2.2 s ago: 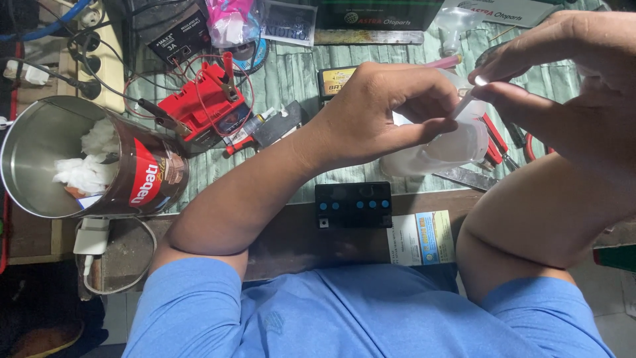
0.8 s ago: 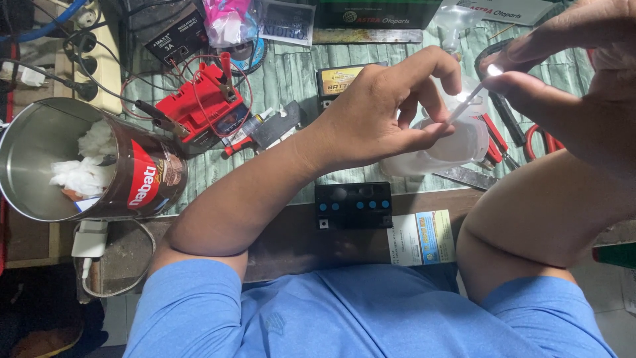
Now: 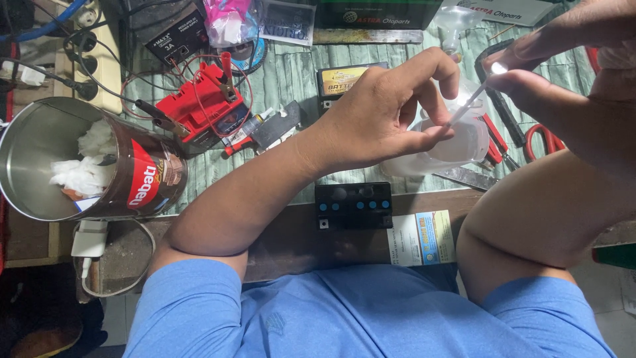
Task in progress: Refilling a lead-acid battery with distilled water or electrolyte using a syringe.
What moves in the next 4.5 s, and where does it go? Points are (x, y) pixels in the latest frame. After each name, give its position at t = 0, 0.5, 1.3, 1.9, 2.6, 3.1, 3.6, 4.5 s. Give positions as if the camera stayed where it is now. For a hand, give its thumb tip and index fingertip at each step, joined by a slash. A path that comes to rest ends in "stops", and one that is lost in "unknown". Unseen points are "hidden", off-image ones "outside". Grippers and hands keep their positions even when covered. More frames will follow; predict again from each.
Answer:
left hand: (460, 138)/(443, 100) (459, 139)/(441, 104) (458, 141)/(445, 104) (465, 139)/(455, 107) (464, 142)/(458, 107) (459, 135)/(459, 110) (452, 140)/(455, 113) (452, 128)/(452, 106)
right hand: (484, 77)/(509, 61) (489, 81)/(519, 52) (483, 76)/(506, 58) (488, 71)/(498, 62) (484, 94)/(495, 68) (494, 112)/(501, 70) (479, 116)/(489, 67) (471, 104)/(487, 73)

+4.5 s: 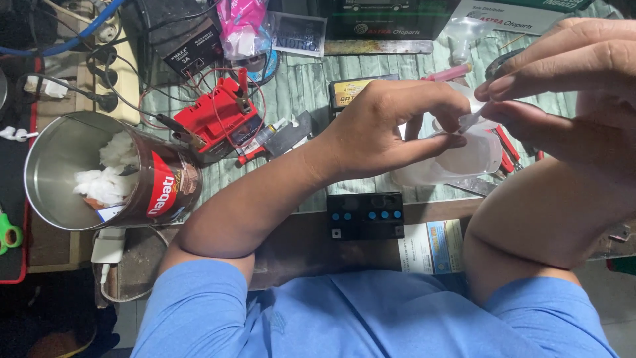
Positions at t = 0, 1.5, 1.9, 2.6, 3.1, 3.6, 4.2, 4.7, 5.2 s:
thin clear syringe with white plunger: (469, 119) (525, 169) (406, 201) (382, 201) (379, 200) (377, 199) (376, 198) (374, 199) (382, 199)
left hand: (465, 142)/(465, 121) (458, 178)/(458, 181) (377, 213)/(379, 207) (354, 200)/(357, 197) (364, 205)/(364, 197) (367, 206)/(358, 191) (365, 204)/(366, 193) (369, 209)/(364, 196) (372, 204)/(373, 194)
right hand: (484, 119)/(501, 89) (570, 127)/(579, 139) (437, 208)/(424, 191) (404, 213)/(400, 198) (395, 214)/(392, 191) (393, 201)/(395, 188) (396, 202)/(386, 196) (391, 213)/(376, 200) (402, 209)/(396, 193)

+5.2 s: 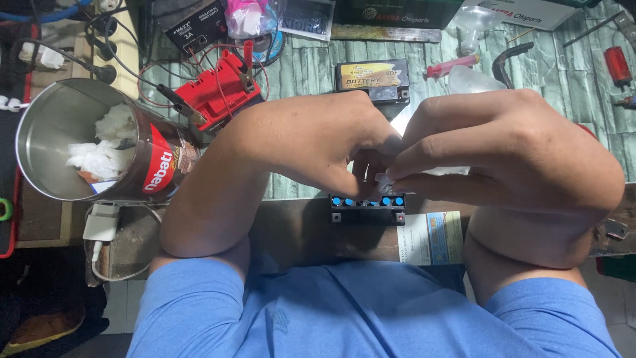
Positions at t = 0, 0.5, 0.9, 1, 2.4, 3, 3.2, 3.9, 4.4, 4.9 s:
thin clear syringe with white plunger: (385, 183) (457, 144) (481, 105) (481, 101) (469, 98) (470, 99) (471, 100) (474, 101) (474, 102) (469, 87)
left hand: (374, 189)/(375, 179) (460, 155)/(465, 134) (478, 136)/(486, 95) (478, 134)/(482, 99) (469, 121)/(463, 112) (467, 125)/(460, 110) (467, 125)/(459, 109) (469, 130)/(459, 117) (468, 130)/(460, 116) (466, 119)/(472, 100)
right hand: (405, 193)/(400, 177) (464, 167)/(489, 137) (478, 106)/(503, 97) (476, 99)/(499, 90) (468, 63)/(501, 56) (472, 55)/(512, 56) (471, 53)/(513, 57) (479, 53)/(525, 61) (481, 60)/(525, 62) (469, 88)/(492, 36)

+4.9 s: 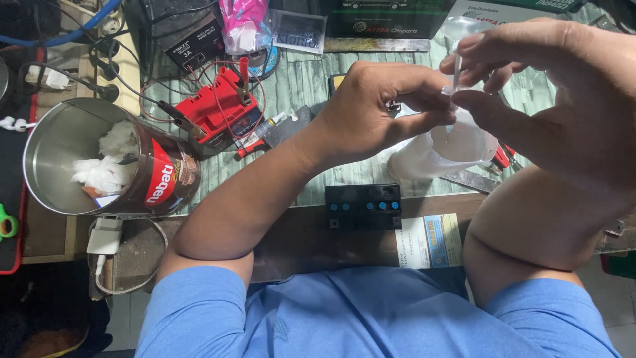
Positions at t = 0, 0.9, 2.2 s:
thin clear syringe with white plunger: (453, 89) (458, 82) (524, 74)
left hand: (453, 120)/(457, 102) (447, 110)/(459, 91) (354, 118)/(309, 133)
right hand: (454, 91)/(471, 41) (451, 86)/(471, 18) (523, 69)/(531, 62)

